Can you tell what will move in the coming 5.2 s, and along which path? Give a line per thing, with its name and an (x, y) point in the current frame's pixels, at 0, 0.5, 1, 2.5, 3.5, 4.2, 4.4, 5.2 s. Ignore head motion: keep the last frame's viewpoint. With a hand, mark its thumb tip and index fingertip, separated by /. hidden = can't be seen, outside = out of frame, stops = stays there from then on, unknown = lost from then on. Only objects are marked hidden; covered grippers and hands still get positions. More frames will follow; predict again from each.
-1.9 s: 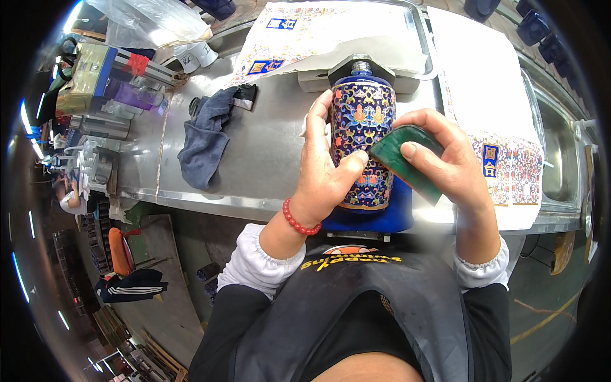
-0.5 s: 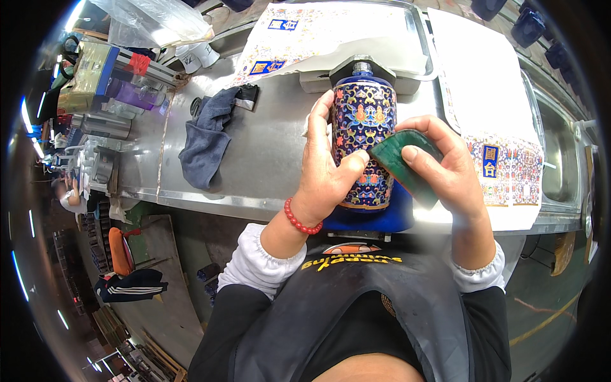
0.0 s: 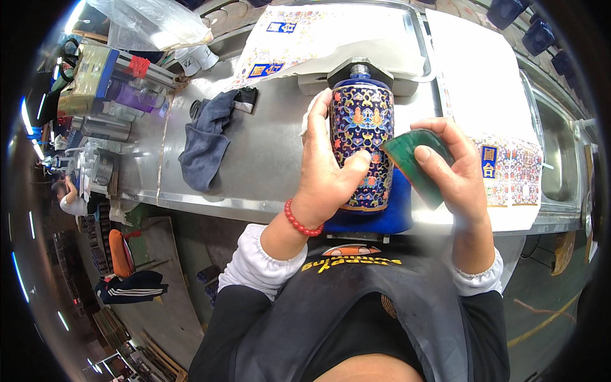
green plastic squeegee: (418, 164) (420, 163) (424, 160) hidden (404, 158) (405, 156) (409, 155) (408, 151)
left hand: (362, 154)/(330, 94) (358, 147)/(328, 93) (364, 146)/(328, 93) (381, 218)/(357, 142) (377, 214)/(355, 140) (377, 216)/(356, 138) (373, 215)/(359, 140) (372, 207)/(359, 142)
right hand: (418, 150)/(412, 128) (420, 153)/(420, 130) (425, 154)/(423, 126) (401, 187)/(382, 150) (400, 175)/(375, 141) (403, 174)/(377, 139) (409, 174)/(380, 136) (400, 172)/(378, 137)

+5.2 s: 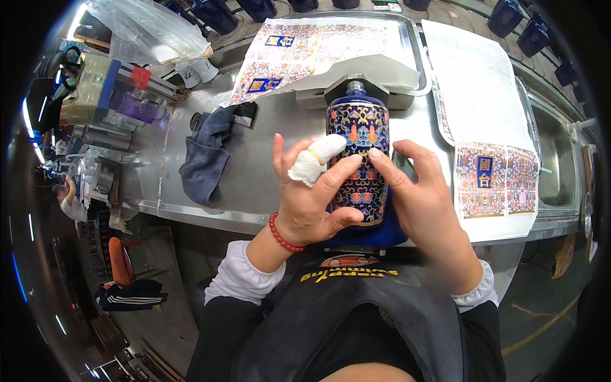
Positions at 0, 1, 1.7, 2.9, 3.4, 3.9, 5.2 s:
green plastic squeegee: (403, 166) (407, 140) (402, 138) (400, 160) (401, 160) (399, 169) (398, 176)
left hand: (367, 221)/(355, 158) (368, 214)/(361, 160) (371, 216)/(363, 165) (354, 191)/(314, 129) (365, 170)/(314, 113) (346, 175)/(308, 122) (365, 252)/(357, 187)
right hand: (395, 186)/(373, 153) (385, 150)/(388, 124) (376, 151)/(387, 120) (372, 169)/(390, 115) (381, 166)/(393, 117) (369, 181)/(390, 119) (370, 205)/(389, 129)

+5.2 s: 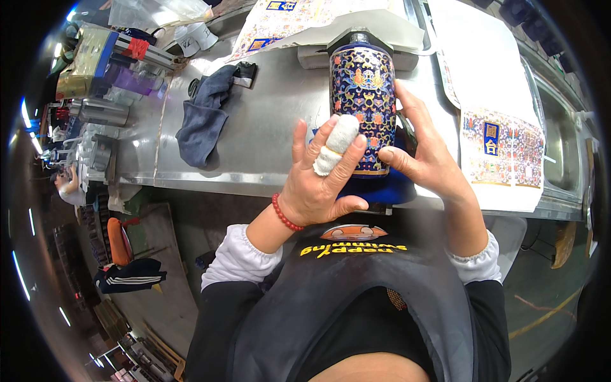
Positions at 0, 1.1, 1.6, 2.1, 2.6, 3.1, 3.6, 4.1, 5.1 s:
green plastic squeegee: (405, 129) (405, 131) (404, 132) (403, 133) hidden hidden hidden hidden (385, 112)
left hand: (371, 209)/(362, 138) (361, 220)/(353, 156) (344, 225)/(317, 153) (364, 230)/(366, 167) (370, 217)/(363, 155) (376, 203)/(349, 115) (386, 175)/(352, 85) (384, 161)/(355, 78) (355, 132)/(318, 58)
right hand: (376, 158)/(394, 82) (379, 147)/(394, 83) (381, 144)/(395, 83) (382, 140)/(394, 84) (381, 144)/(394, 85) (379, 147)/(395, 88) (380, 141)/(381, 85) (380, 131)/(378, 79) (390, 113)/(384, 94)

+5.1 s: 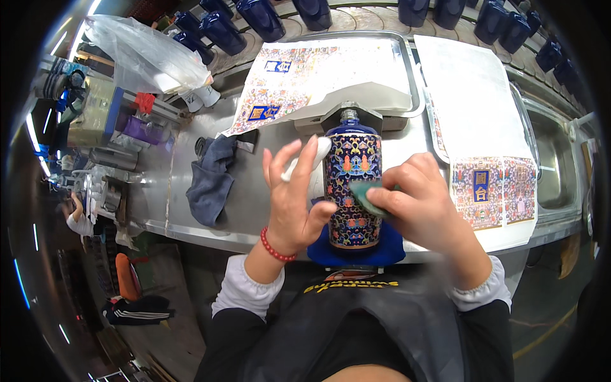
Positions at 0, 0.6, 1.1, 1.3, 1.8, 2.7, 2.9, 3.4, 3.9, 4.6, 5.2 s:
green plastic squeegee: (370, 197) (384, 162) (386, 142) (377, 175) (373, 120) (392, 205) (369, 235) (366, 164) (361, 116) (385, 243) (369, 249)
left hand: (344, 216)/(311, 140) (354, 246)/(319, 189) (355, 246)/(320, 188) (356, 247)/(321, 189) (359, 248)/(323, 187) (363, 245)/(323, 179) (365, 244)/(322, 181) (365, 245)/(325, 181) (369, 244)/(327, 182) (358, 249)/(330, 175) (346, 239)/(328, 172)
right hand: (376, 195)/(368, 183) (385, 165)/(380, 153) (390, 153)/(387, 142) (388, 174)/(378, 163) (365, 174)/(354, 151) (396, 231)/(388, 216) (380, 236)/(371, 222) (379, 176)/(373, 164) (366, 150)/(359, 136) (396, 244)/(384, 236) (382, 266)/(370, 256)

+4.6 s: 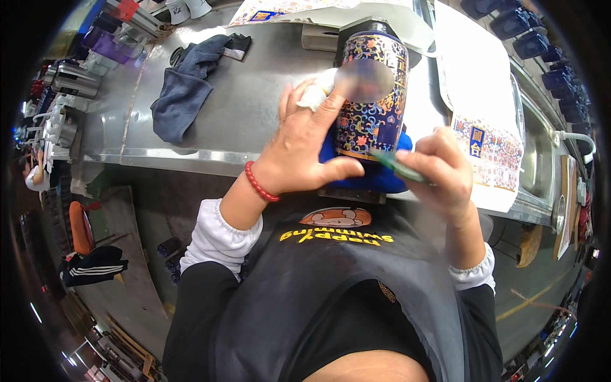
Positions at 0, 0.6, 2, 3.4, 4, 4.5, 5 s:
green plastic squeegee: (398, 165) (388, 165) (392, 187) (411, 159) stops
left hand: (365, 170)/(349, 78) (356, 155)/(343, 78) (360, 167)/(352, 81) (363, 154)/(345, 77) unknown
right hand: (406, 171)/(404, 153) (399, 189)/(393, 171) (403, 188)/(401, 173) (399, 176)/(374, 156) stops

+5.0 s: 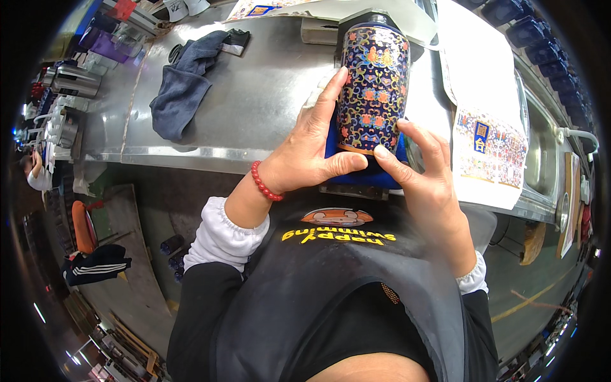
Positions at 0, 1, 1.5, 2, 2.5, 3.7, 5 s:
green plastic squeegee: (413, 156) hidden hidden (413, 155) (415, 153) hidden (432, 112)
left hand: (367, 170)/(343, 71) (362, 152)/(341, 69) unknown

